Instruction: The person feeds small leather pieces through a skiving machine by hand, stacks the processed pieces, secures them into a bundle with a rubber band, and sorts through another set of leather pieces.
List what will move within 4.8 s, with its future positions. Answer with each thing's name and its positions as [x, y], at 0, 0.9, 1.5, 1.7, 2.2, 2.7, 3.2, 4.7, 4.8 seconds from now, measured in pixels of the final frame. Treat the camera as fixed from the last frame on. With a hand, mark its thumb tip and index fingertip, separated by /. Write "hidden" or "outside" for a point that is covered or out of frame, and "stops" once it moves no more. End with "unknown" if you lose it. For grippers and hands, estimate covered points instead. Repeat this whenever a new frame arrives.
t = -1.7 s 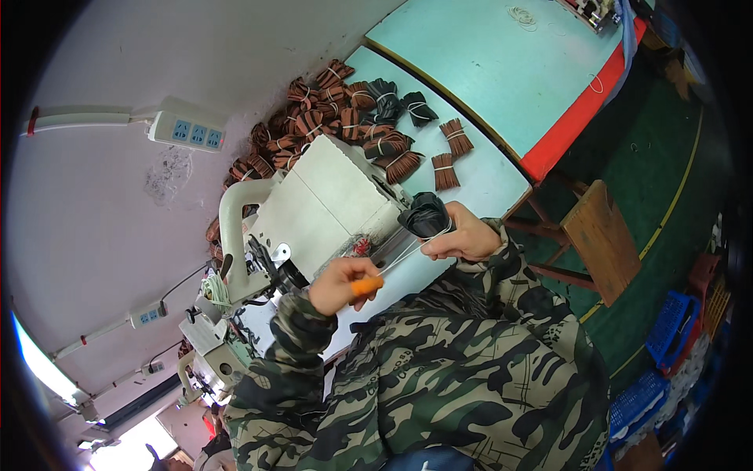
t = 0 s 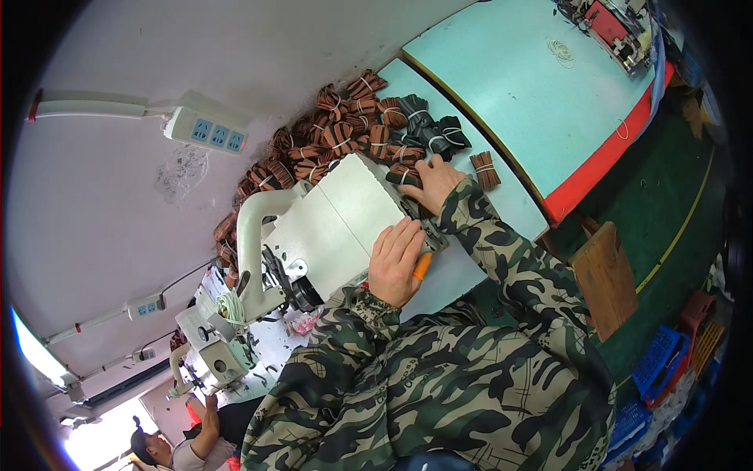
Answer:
brown and gray leather bundle: [405, 177] [387, 280] [331, 339] [326, 337] [376, 276] [433, 194] [428, 181] [285, 292] [285, 292]
brown and gray leather bundle: [485, 171] [485, 171] [485, 171] [485, 171] [483, 145] [457, 182] [484, 216] [316, 325] [309, 328]
brown and gray leather bundle: [469, 200] [469, 200] [469, 200] [469, 200] [469, 200] [468, 213] [468, 226] hidden hidden
left hand: [425, 256]/[423, 233] [384, 291]/[380, 284] [329, 338]/[321, 338] [325, 335]/[319, 334] [368, 276]/[363, 271] [422, 178]/[420, 172] [450, 209]/[442, 190] [311, 327]/[309, 328] [295, 318]/[292, 320]
right hand: [406, 186]/[423, 164] [395, 279]/[383, 275] [334, 341]/[331, 331] [412, 259]/[413, 249] [482, 159]/[497, 153] [454, 201]/[471, 180] [484, 234]/[473, 211] [313, 338]/[307, 328] [315, 338]/[310, 326]

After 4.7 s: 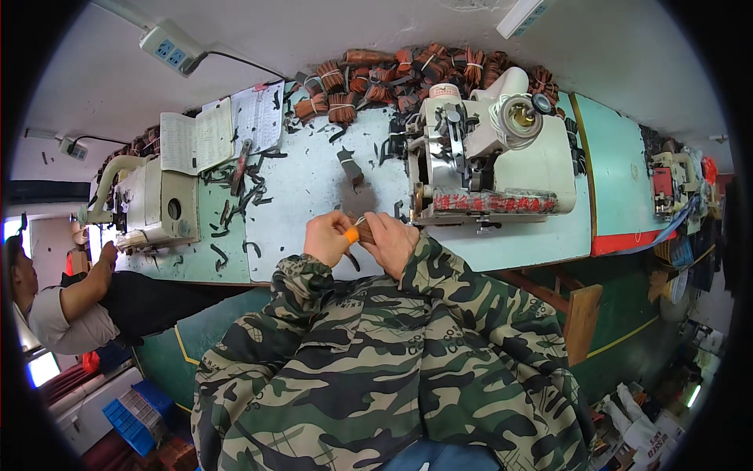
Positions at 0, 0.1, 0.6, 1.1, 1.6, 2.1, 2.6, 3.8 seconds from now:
brown and gray leather bundle: [366, 230] [358, 228] [352, 207] [354, 181] [362, 187] stops
brown and gray leather bundle: hidden hidden hidden hidden [371, 229] [361, 220] [362, 210] [363, 209]
left hand: [352, 229]/[348, 229] [320, 211]/[315, 211] [338, 171]/[353, 152] [342, 189]/[348, 194] [365, 234]/[360, 233] [322, 212]/[318, 213] [340, 188]/[334, 177] [358, 232]/[354, 213]
right hand: [362, 241]/[370, 224] [362, 244]/[370, 225] [360, 223]/[359, 195] [347, 176]/[337, 185] [367, 207]/[354, 215] [368, 236]/[362, 214] [377, 232]/[375, 206] [368, 233]/[363, 220]

